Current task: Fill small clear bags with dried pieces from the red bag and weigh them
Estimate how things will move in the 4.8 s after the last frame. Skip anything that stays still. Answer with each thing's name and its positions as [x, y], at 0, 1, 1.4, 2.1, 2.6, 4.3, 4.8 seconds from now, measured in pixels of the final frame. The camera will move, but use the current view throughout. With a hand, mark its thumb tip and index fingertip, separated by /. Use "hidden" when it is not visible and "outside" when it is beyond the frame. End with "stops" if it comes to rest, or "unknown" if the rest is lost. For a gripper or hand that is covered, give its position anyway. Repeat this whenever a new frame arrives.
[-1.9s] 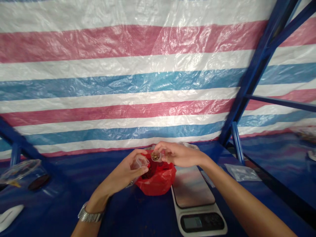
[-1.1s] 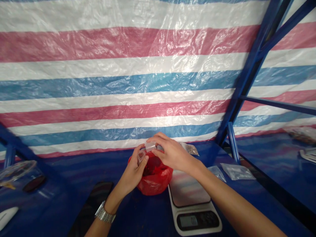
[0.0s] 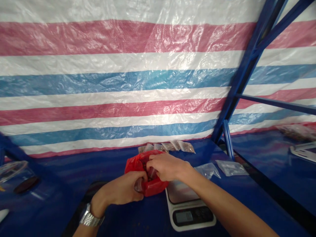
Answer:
red plastic bag: [147, 174] [152, 170] [153, 169] [153, 174] [153, 174] [152, 172] [148, 174]
small clear scoop cup: [152, 172] [151, 168] [155, 162] [149, 155] [144, 155] [150, 171] [148, 168]
small clear zip bag: [140, 185] [137, 174] [134, 168] [131, 162] [138, 161] [136, 159] [127, 155]
left hand: [142, 196]/[146, 189] [145, 178]/[142, 177] [144, 175]/[143, 169] [141, 169]/[141, 153] [150, 159]/[144, 147] [139, 165]/[134, 161] [134, 160]/[132, 155]
right hand: [158, 173]/[150, 175] [159, 173]/[153, 174] [158, 169]/[152, 168] [155, 157]/[147, 156] [148, 158]/[138, 155] [154, 176]/[147, 179] [153, 170]/[149, 167]

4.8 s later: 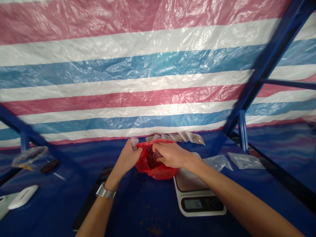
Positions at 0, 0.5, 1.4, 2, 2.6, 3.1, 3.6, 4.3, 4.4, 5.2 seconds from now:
red plastic bag: [156, 162] [157, 162] [157, 166] [157, 166] [157, 166] [157, 165] [156, 163] [157, 152] stops
small clear scoop cup: [156, 157] [156, 155] [155, 152] [148, 145] [159, 148] [155, 157] [154, 157] [150, 140] [150, 141] hidden
small clear zip bag: [134, 144] [138, 145] [139, 145] [145, 149] [133, 144] [143, 156] [136, 149] [144, 147] [144, 147] [139, 144]
left hand: [142, 148]/[139, 144] [146, 151]/[145, 150] [147, 148]/[144, 147] [152, 148]/[151, 142] [141, 144]/[137, 146] [145, 166]/[144, 157] [146, 153]/[140, 150] [150, 145]/[150, 144] [150, 146]/[151, 143] [146, 145]/[138, 137]
right hand: [161, 159]/[156, 156] [161, 157]/[154, 155] [159, 157]/[153, 152] [154, 146]/[137, 141] [161, 150]/[157, 153] [161, 158]/[153, 161] [159, 160]/[151, 161] [153, 143]/[142, 137] [153, 144]/[141, 139] [145, 153]/[143, 144]

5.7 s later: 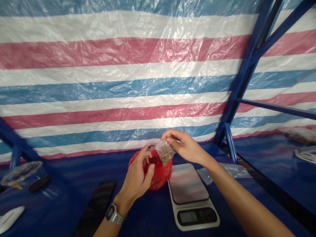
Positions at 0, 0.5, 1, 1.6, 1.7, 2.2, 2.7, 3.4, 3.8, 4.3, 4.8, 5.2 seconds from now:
small clear zip bag: [165, 152] [190, 180] [190, 180] [190, 180] [190, 180] [189, 183] [175, 172] [171, 172] [174, 174] stops
left hand: [151, 165]/[147, 147] [164, 176]/[167, 168] [158, 165]/[154, 158] [155, 163]/[154, 156] [154, 162]/[154, 156] [156, 164]/[157, 161] [167, 167]/[169, 169] [163, 164]/[165, 168] [166, 168]/[168, 169] [169, 170]/[170, 171] stops
right hand: [166, 141]/[162, 143] [184, 157]/[179, 153] [186, 154]/[181, 154] [185, 156]/[183, 158] [185, 157]/[182, 159] [181, 174]/[182, 169] [176, 166]/[174, 157] [176, 163]/[178, 168] [176, 163]/[176, 170] [173, 168]/[175, 172] stops

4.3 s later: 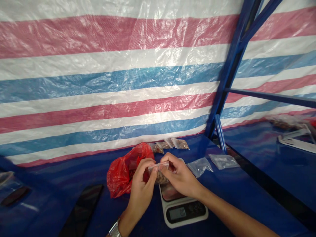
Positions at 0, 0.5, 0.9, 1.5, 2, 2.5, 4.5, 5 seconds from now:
small clear zip bag: [159, 173] [159, 172] [160, 172] [164, 165] [188, 142] stops
small clear zip bag: [200, 167] [200, 167] [200, 167] [200, 167] [200, 167] [193, 157] [110, 159] [110, 164]
left hand: [156, 167]/[157, 168] [156, 167]/[156, 167] [157, 167]/[156, 167] [151, 165]/[158, 161] [146, 167]/[153, 159] [147, 171]/[156, 165] [114, 152]/[112, 149] unknown
right hand: [159, 166]/[162, 170] [159, 166]/[159, 168] [159, 164]/[161, 168] [167, 154]/[167, 158] [187, 140]/[186, 143] [193, 159]/[190, 154] [166, 162]/[161, 161] [165, 160]/[159, 162]

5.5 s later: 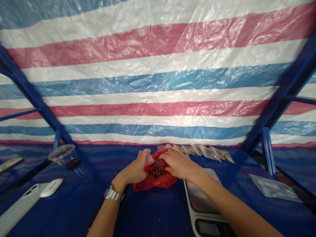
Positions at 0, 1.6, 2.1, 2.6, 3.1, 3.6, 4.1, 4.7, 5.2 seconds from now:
red plastic bag: [156, 172] [159, 172] [162, 169] [163, 164] [159, 171] [159, 171] [159, 171] [159, 171] [159, 162]
small clear scoop cup: [161, 163] hidden hidden hidden [165, 151] [159, 148] [160, 140] [160, 166] [169, 164]
small clear zip bag: [149, 160] [148, 160] [152, 154] [151, 151] [143, 146] [155, 152] [149, 147] [144, 153] [137, 150]
left hand: [145, 173]/[153, 153] [154, 170]/[150, 154] [159, 164]/[160, 154] [161, 157]/[159, 149] [149, 146]/[145, 143] [161, 155]/[160, 146] [156, 149]/[154, 147] [146, 159]/[145, 153] [147, 155]/[141, 151]
right hand: [165, 167]/[160, 163] [174, 169]/[164, 165] [173, 169]/[163, 166] unknown

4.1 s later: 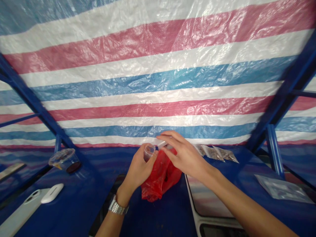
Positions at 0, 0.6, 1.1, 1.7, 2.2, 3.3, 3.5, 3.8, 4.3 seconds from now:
red plastic bag: [160, 176] [160, 176] [160, 166] [160, 164] [165, 157] [164, 159] stops
small clear scoop cup: [160, 143] [162, 169] [171, 167] [170, 163] [170, 159] [172, 163] [173, 163] [171, 161] hidden
small clear zip bag: [149, 151] [144, 156] [137, 153] [162, 174] [157, 162] [155, 161] [155, 161] [154, 159] [153, 157]
left hand: [157, 152]/[155, 149] [147, 162]/[146, 156] [148, 158]/[142, 154] [168, 176]/[163, 179] [160, 169]/[159, 163] unknown
right hand: [166, 148]/[155, 140] [164, 174]/[161, 172] [176, 172]/[169, 171] [173, 166]/[167, 161] [173, 165]/[168, 161] [178, 165]/[171, 163] [180, 165]/[172, 163] [178, 164]/[169, 161] unknown

